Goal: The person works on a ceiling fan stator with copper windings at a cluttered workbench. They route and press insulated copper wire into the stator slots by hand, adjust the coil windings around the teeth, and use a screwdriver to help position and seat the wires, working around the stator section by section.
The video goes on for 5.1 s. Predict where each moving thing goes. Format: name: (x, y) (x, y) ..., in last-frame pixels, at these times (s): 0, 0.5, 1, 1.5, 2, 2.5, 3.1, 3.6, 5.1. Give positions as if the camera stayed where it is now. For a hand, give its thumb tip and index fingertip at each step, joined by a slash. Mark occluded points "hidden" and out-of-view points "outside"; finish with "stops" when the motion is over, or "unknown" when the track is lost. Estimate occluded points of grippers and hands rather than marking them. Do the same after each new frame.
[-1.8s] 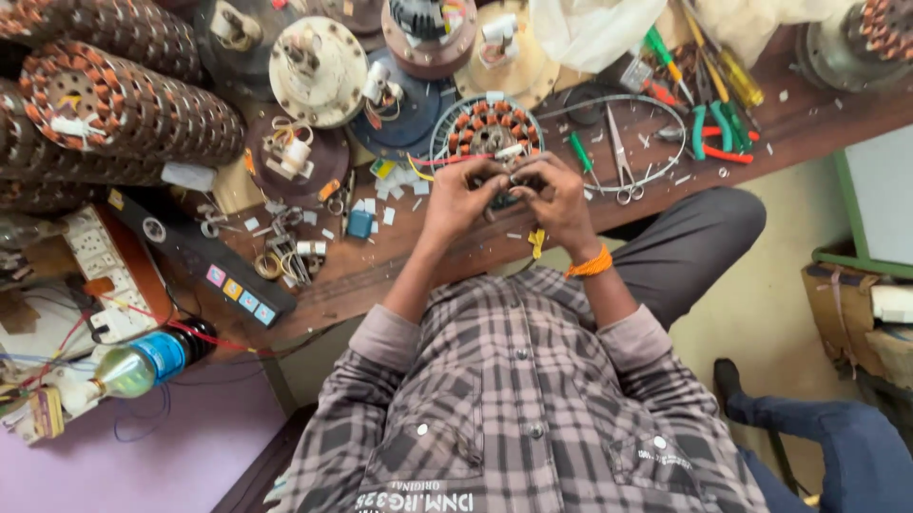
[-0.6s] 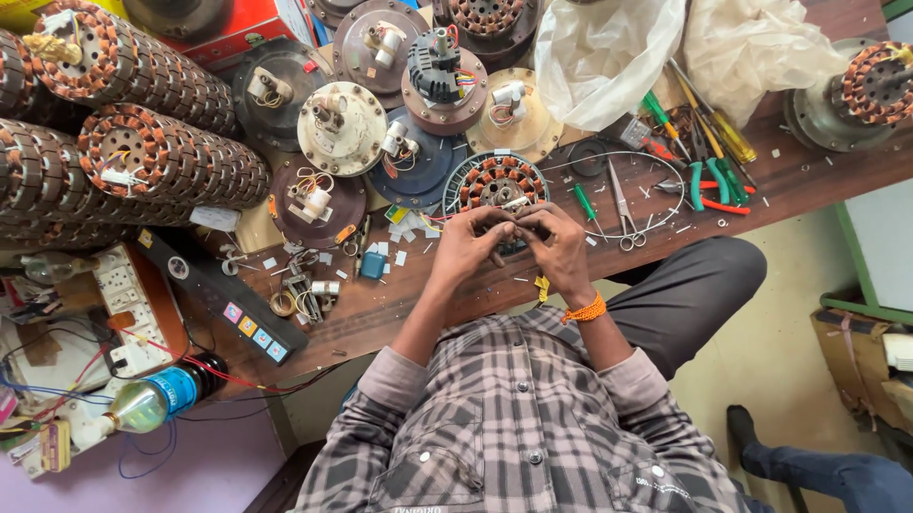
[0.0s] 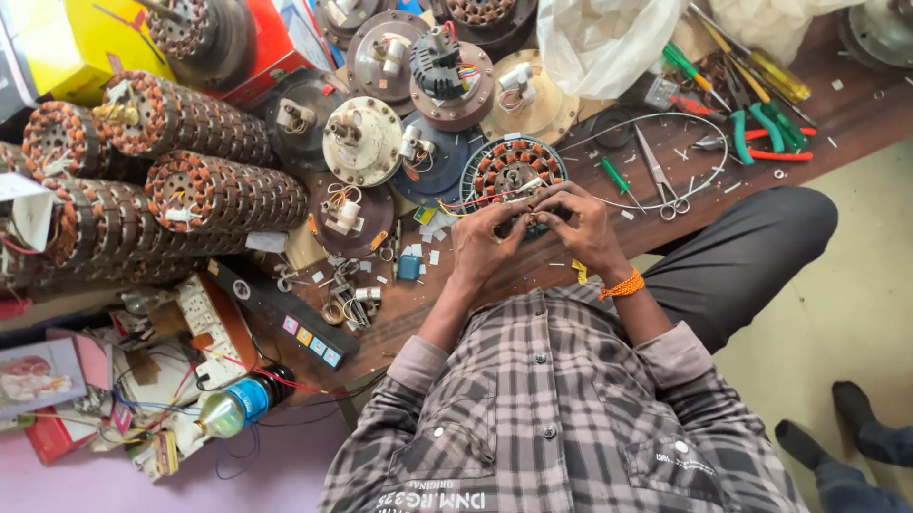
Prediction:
left hand: (529, 215)/(526, 201) (524, 210)/(523, 199) (525, 214)/(522, 207) (502, 253)/(490, 219) (502, 236)/(495, 230) (501, 215)/(500, 204) (514, 216)/(511, 204) (511, 235)/(509, 228) (525, 238)/(522, 233)
right hand: (540, 216)/(538, 209) (539, 212)/(536, 197) (535, 215)/(534, 203) (538, 213)/(541, 204) (533, 222)/(533, 211) (524, 207)/(523, 193) (524, 208)/(521, 195) (536, 226)/(529, 210) (542, 236)/(541, 224)

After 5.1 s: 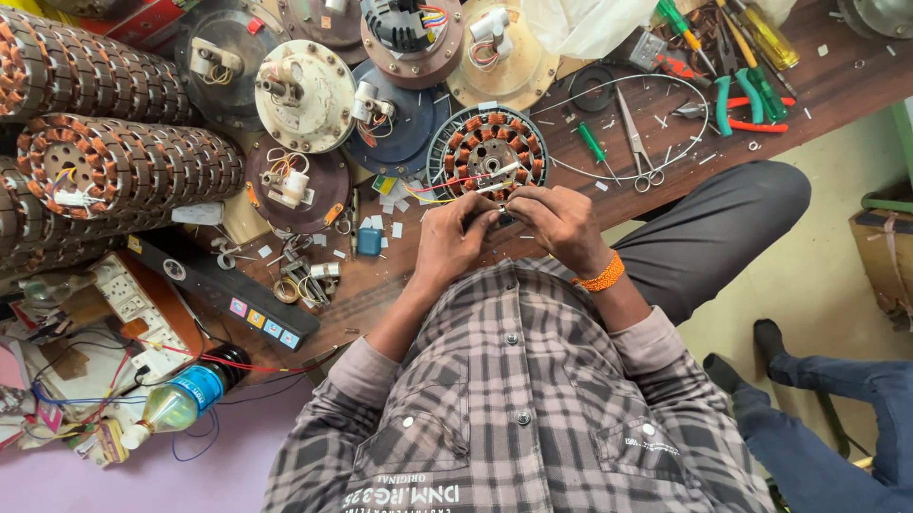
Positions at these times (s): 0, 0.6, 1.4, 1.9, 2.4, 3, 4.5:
small green-handled screwdriver: (596, 150) (596, 150) (596, 150) (596, 150) (596, 150) (597, 142) (559, 217)
left hand: (494, 214)/(491, 208) (499, 217)/(495, 213) (500, 221)/(499, 202) (490, 216)/(487, 209) (503, 212)/(498, 186) (505, 213)/(502, 202) (510, 217)/(504, 204)
right hand: (512, 213)/(512, 201) (527, 210)/(534, 194) (530, 210)/(536, 202) (542, 192)/(543, 185) (591, 161)/(593, 154) (593, 130)/(610, 97) (545, 218)/(550, 201)

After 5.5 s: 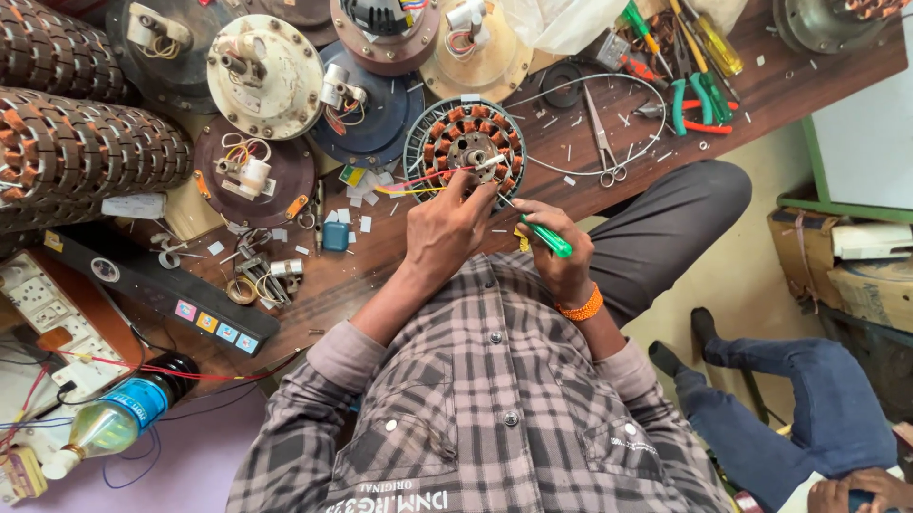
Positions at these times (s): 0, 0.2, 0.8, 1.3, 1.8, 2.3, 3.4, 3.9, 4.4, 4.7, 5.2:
small green-handled screwdriver: (538, 229) (538, 231) (540, 222) (542, 223) (537, 221) (542, 211) (538, 224) (526, 232) (521, 217) (618, 185) (575, 160)
left hand: (492, 202)/(491, 187) (489, 200)/(489, 185) (484, 204)/(481, 194) (472, 204)/(476, 194) (469, 209)/(477, 191) (467, 209)/(476, 186) (468, 212)/(476, 193) (473, 216)/(473, 196) (481, 208)/(477, 195) (481, 207)/(476, 198) (487, 217)/(472, 200)
right hand: (518, 226)/(529, 214) (517, 227)/(529, 216) (524, 224)/(538, 211) (523, 224)/(537, 212) (517, 221)/(532, 210) (521, 211)/(531, 201) (515, 223)/(529, 213) (502, 230)/(519, 220) (497, 225)/(511, 208) (600, 182)/(607, 180) (554, 159)/(576, 160)

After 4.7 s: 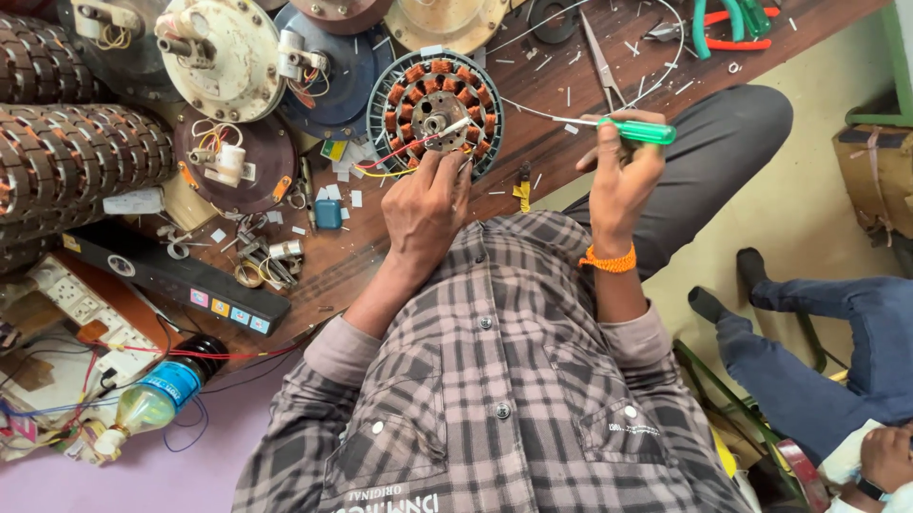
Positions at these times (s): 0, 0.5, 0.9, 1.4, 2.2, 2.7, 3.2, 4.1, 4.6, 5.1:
small green-handled screwdriver: (616, 128) (576, 99) (513, 88) stops
left hand: (468, 168)/(460, 159) (472, 179)/(453, 162) (437, 177)/(429, 157) (442, 162)/(437, 152) (467, 155)/(460, 136) (458, 146)/(452, 131) (450, 148)/(449, 135) (446, 166)/(439, 156) (460, 163)/(449, 143) (452, 155)/(440, 132)
right hand: (602, 124)/(611, 120) (557, 99)/(583, 97) (526, 131)/(528, 122) (491, 147)/(491, 130) (479, 139)/(479, 122) (473, 146)/(472, 127) (466, 150)/(463, 132) (460, 154)/(462, 143) (501, 154)/(501, 141) (471, 136)/(465, 120)

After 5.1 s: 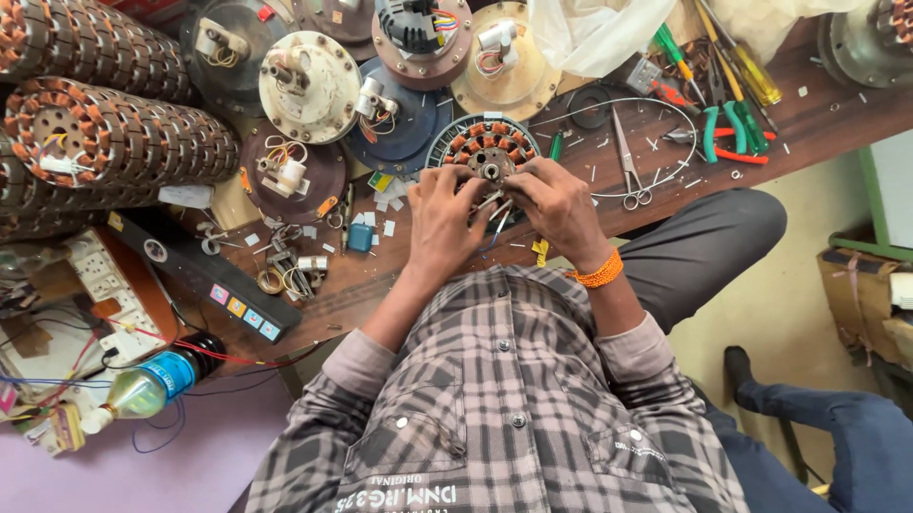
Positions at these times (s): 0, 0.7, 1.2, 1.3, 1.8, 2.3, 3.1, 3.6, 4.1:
ceiling fan stator with copper windings and lead wires in a round grey housing: (484, 172) (483, 173) (480, 175) (478, 175) (477, 174) (475, 172) (475, 176) (492, 169) (511, 164)
left hand: (490, 206)/(485, 184) (495, 201)/(490, 183) (493, 201)/(489, 187) (491, 202)/(491, 186) (489, 196)/(481, 191) (478, 206)/(474, 193) (481, 207)/(476, 191) (461, 179)/(446, 136) (494, 199)/(489, 173)
right hand: (510, 192)/(508, 178) (506, 193)/(509, 180) (510, 196)/(508, 183) (511, 197)/(507, 183) (506, 199)/(501, 183) (503, 196)/(499, 180) (560, 197)/(555, 194) (560, 187)/(556, 168) (537, 192)/(537, 179)

